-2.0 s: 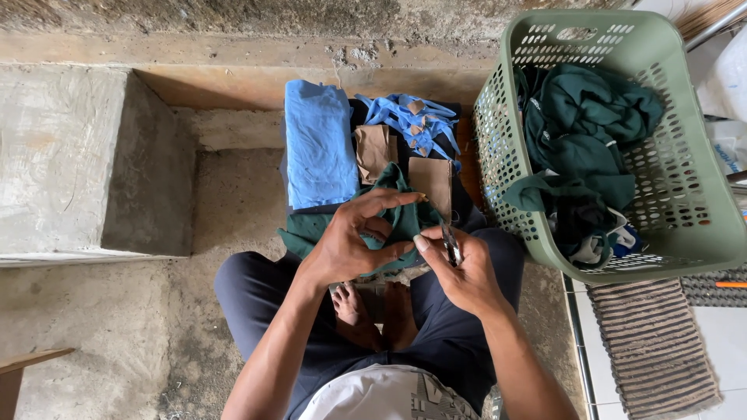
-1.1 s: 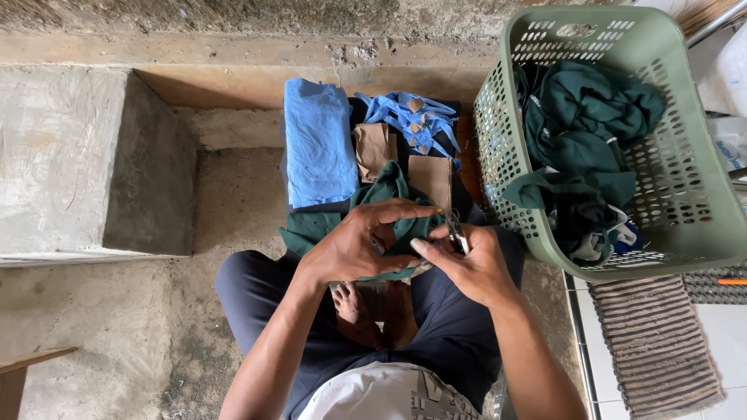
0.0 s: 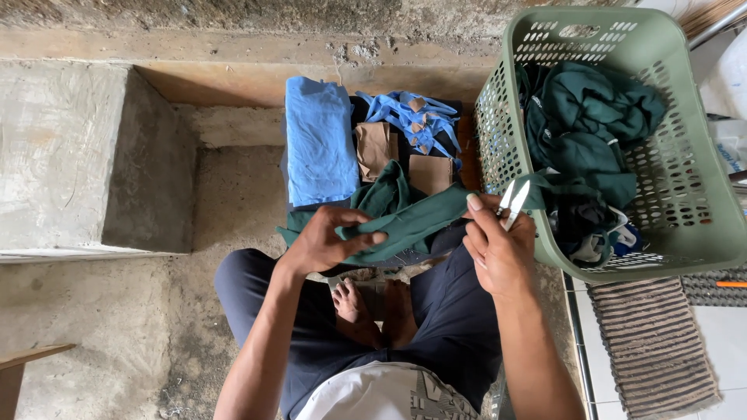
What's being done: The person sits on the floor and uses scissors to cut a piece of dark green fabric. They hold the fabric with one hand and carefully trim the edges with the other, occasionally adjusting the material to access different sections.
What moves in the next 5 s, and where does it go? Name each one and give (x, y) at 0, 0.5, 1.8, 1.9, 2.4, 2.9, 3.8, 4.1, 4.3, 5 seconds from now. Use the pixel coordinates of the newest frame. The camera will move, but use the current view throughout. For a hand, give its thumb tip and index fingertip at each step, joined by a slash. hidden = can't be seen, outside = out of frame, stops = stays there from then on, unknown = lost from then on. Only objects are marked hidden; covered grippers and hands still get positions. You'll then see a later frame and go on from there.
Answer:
dark green fabric piece: (397, 219) (390, 217) (386, 229) (385, 229) (385, 230) (394, 226) (384, 208) stops
small metal thread scissors: (511, 207) (497, 217) (445, 265) (445, 264) (442, 251) (441, 244) (448, 229) (451, 236) (448, 245) (445, 254)
left hand: (379, 237)/(381, 232) (357, 196)/(350, 224) (415, 255)/(378, 242) (415, 255)/(377, 243) (415, 255)/(372, 241) (407, 263)/(402, 222) (402, 248)/(383, 219) (405, 250)/(395, 223) (406, 255)/(394, 222) (407, 256)/(394, 216)
right hand: (470, 200)/(465, 202) (459, 212)/(456, 217) (428, 255)/(410, 238) (433, 257)/(416, 242) (448, 261)/(426, 243) (404, 242)/(409, 245) (415, 227)/(416, 239) (418, 236)/(418, 250) (417, 243)/(420, 261) (454, 250)/(434, 266)

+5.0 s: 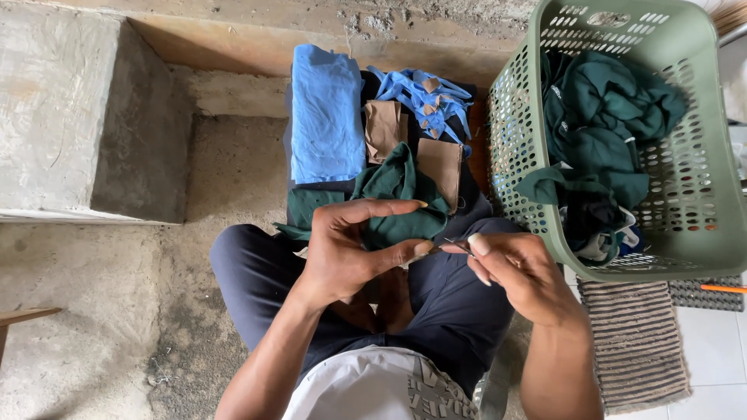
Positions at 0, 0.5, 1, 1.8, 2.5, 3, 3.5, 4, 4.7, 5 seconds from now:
left hand: (426, 247)/(415, 203) (434, 251)/(429, 204) (433, 252)/(428, 205) (436, 255)/(432, 207) (436, 253)/(430, 206) (436, 253)/(432, 206) (436, 255)/(432, 204) (440, 257)/(436, 207) (435, 256)/(431, 206) (438, 261)/(434, 211)
right hand: (474, 243)/(449, 258) (450, 243)/(460, 278) (444, 240)/(484, 285) (448, 241)/(478, 284) (447, 240)/(486, 285) (444, 240)/(477, 287) (444, 239)/(484, 286) (440, 242)/(477, 288) (442, 244)/(480, 290) (437, 244)/(474, 287)

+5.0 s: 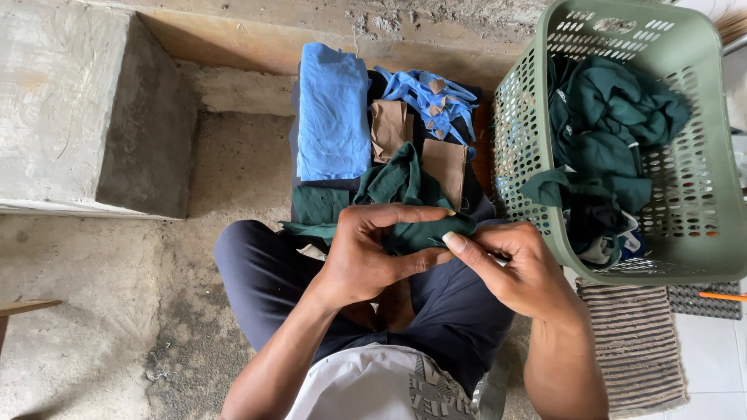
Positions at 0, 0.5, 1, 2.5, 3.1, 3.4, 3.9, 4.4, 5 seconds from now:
dark green fabric piece: (406, 196) (404, 196) (405, 197) (404, 198) (404, 207) (407, 198) (415, 201) (413, 194) (425, 219)
small metal thread scissors: (474, 249) (473, 249) (473, 250) (474, 252) (486, 207) (497, 208) (498, 209) (494, 214) (501, 232)
left hand: (447, 258)/(445, 208) (449, 260)/(447, 207) (451, 260)/(450, 206) (454, 266)/(454, 204) (444, 245)/(440, 188) (420, 214)/(408, 185) (403, 204)/(417, 207) (410, 212)/(417, 203) (413, 226)/(428, 203)
right hand: (447, 241)/(482, 284) (439, 240)/(477, 285) (440, 242)/(468, 288) (447, 243)/(453, 274) (453, 202)/(453, 226) (462, 196)/(467, 239) (463, 195)/(467, 236) (465, 201)/(461, 223) (474, 217)/(478, 253)

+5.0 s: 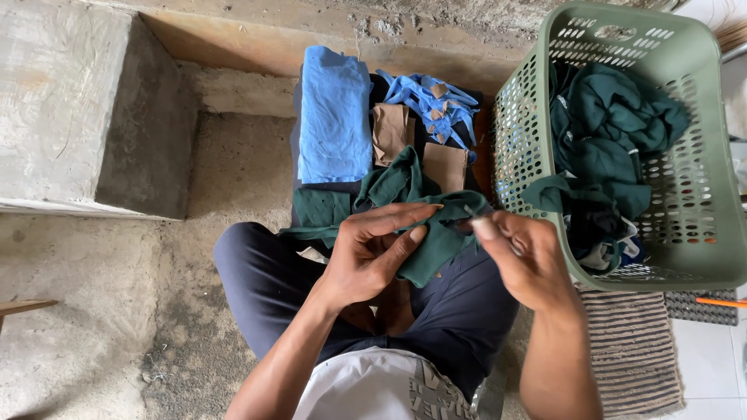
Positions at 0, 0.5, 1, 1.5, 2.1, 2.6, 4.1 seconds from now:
dark green fabric piece: (430, 224) (432, 229) (430, 230) (428, 229) (429, 233) (431, 233) (433, 184)
small metal thread scissors: (504, 238) (469, 239) (475, 239) (473, 242) (472, 239) (468, 240) (496, 161)
left hand: (417, 230)/(432, 208) (420, 240)/(436, 217) (420, 243)/(436, 218) (419, 242)/(434, 215) (426, 247)/(436, 217) (427, 248)/(438, 215) (446, 200)/(459, 159)
right hand: (478, 223)/(481, 258) (468, 228)/(495, 275) (458, 223)/(495, 274) (455, 225)/(493, 276) (452, 223)/(492, 274) (454, 226)/(494, 275) (480, 157)/(476, 160)

